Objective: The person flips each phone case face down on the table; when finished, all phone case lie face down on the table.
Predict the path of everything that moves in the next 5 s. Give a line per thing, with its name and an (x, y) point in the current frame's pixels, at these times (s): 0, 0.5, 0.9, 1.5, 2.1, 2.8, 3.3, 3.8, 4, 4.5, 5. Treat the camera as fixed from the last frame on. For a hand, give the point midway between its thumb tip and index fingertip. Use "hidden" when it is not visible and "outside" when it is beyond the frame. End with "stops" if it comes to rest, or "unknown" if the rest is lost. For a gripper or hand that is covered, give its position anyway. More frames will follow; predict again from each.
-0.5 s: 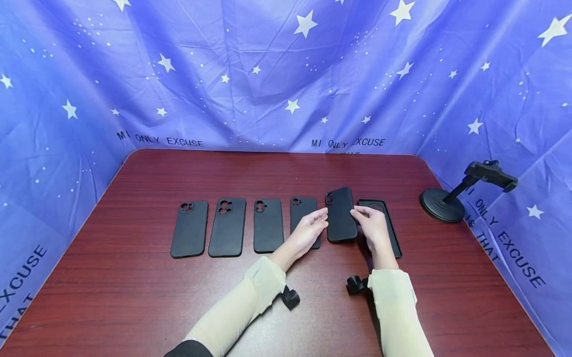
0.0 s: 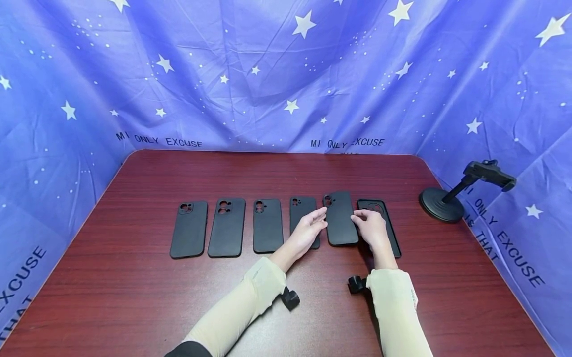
black phone case with wide camera cutouts: (382, 228) (382, 228) (382, 228) (382, 228) (382, 228) (379, 228) (379, 227) (377, 223) (376, 220) stops
left hand: (331, 215) (331, 215) (332, 215) (362, 218) (377, 226) (372, 220) (374, 222) (373, 218) (374, 217) (379, 216) (382, 218)
right hand: (358, 215) (357, 217) (362, 212) (395, 209) (398, 216) (398, 216) (396, 216) (393, 213) (390, 212) (387, 209) (384, 210)

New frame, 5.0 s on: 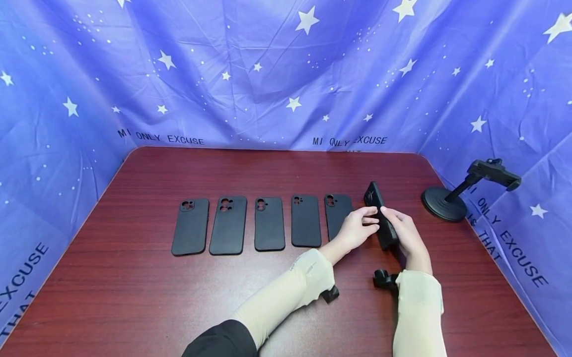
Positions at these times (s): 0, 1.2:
right hand: (386, 208) (396, 219)

